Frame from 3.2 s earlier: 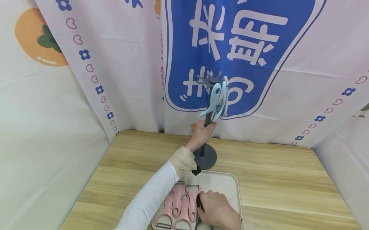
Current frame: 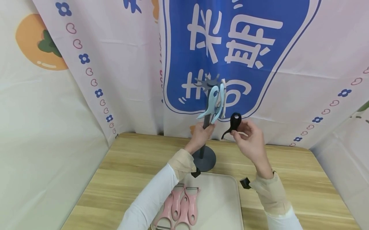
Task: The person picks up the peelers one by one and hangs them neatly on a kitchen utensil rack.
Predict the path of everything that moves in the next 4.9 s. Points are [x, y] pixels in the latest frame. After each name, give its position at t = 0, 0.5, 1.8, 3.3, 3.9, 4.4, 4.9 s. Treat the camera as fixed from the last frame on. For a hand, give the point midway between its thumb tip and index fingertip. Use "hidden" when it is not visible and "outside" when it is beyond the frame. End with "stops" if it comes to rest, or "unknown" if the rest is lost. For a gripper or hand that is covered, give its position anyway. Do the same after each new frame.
black peeler: [234, 126] [233, 106] [226, 81] [218, 86] [218, 85] [215, 82] [215, 82]
right hand: [229, 128] [227, 110] [221, 89] [218, 93] [218, 94] [221, 99] [220, 109]

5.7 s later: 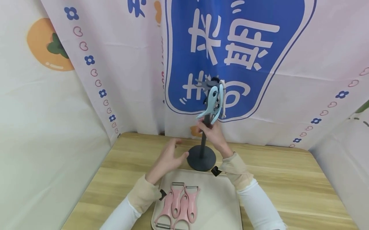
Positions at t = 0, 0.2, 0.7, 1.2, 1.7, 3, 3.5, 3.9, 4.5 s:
pink peeler with rounded head: [167, 209] [167, 209] [167, 209] [169, 202] [170, 202] [176, 164] [177, 136] [181, 123] [187, 112]
left hand: [180, 147] [175, 155] [168, 189] [163, 200] [165, 204] [173, 159] [173, 133] [178, 121] [184, 111]

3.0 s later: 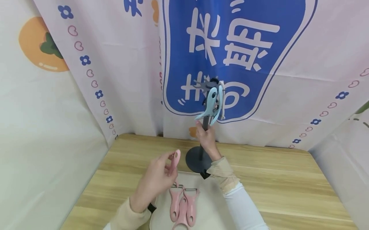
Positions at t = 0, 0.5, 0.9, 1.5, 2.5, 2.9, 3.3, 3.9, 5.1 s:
pink peeler with rounded head: [174, 166] [175, 138] [180, 125] [186, 114] [198, 102] [200, 103] [200, 104] stops
left hand: [171, 161] [171, 135] [176, 123] [182, 113] [194, 102] [195, 104] [196, 104] [188, 108] [176, 180]

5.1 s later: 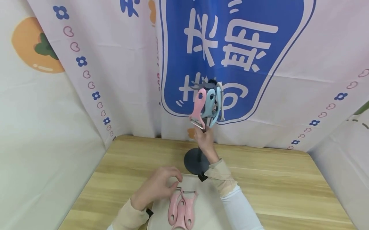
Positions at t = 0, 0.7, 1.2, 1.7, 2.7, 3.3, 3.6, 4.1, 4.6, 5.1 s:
pink peeler with square head: [174, 206] [173, 207] [172, 208] [169, 203] [175, 193] [176, 170] [175, 155] [173, 134] [178, 110] [182, 99]
left hand: [174, 182] [170, 202] [169, 202] [161, 196] [167, 194] [172, 172] [171, 158] [168, 136] [172, 114] [175, 102]

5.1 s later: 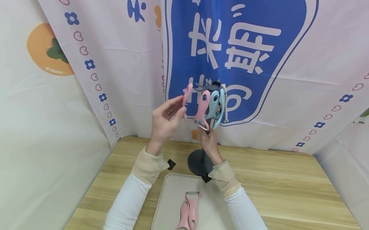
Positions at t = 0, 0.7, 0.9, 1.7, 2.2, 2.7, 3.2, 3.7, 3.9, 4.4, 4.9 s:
pink peeler with square head: [186, 100] [192, 100] [193, 100] [195, 105] stops
pink peeler with rounded head: [184, 218] [184, 218] [184, 218] [184, 218] [184, 218] [184, 218] [184, 218] [185, 216] [185, 216] [185, 214] [185, 211]
left hand: [179, 104] [185, 104] [186, 105] [185, 108] [184, 134] [185, 160] [183, 183] [178, 205] [177, 208] stops

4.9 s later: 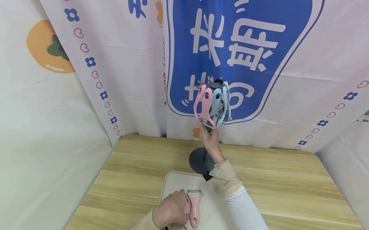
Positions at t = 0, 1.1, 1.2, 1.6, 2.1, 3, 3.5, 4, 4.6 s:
pink peeler with rounded head: [187, 209] [181, 176] [180, 173] [179, 157] [179, 139] [185, 106] [188, 97] [193, 93] [195, 93]
left hand: [180, 209] [179, 172] [177, 169] [177, 153] [177, 136] [180, 104] [184, 96] [188, 93] [191, 94]

